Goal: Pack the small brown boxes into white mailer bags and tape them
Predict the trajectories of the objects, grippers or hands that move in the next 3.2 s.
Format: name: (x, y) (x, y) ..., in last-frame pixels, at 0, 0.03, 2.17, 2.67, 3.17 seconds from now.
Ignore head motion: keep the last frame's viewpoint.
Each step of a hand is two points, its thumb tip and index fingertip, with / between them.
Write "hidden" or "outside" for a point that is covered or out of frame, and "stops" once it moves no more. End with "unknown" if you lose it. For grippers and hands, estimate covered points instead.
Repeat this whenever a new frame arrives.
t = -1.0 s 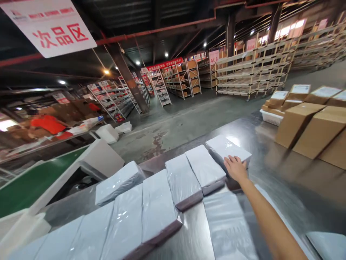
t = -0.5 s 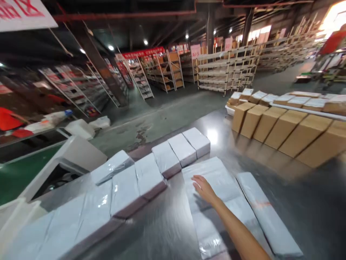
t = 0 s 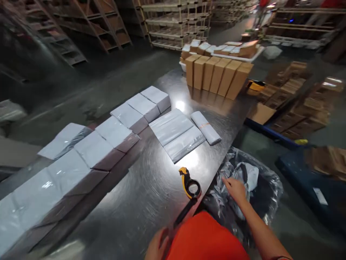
left hand: (169, 229)/(169, 226) (169, 231)/(170, 227) outside unknown
right hand: (222, 177)/(225, 187) (222, 184)/(225, 194) unknown

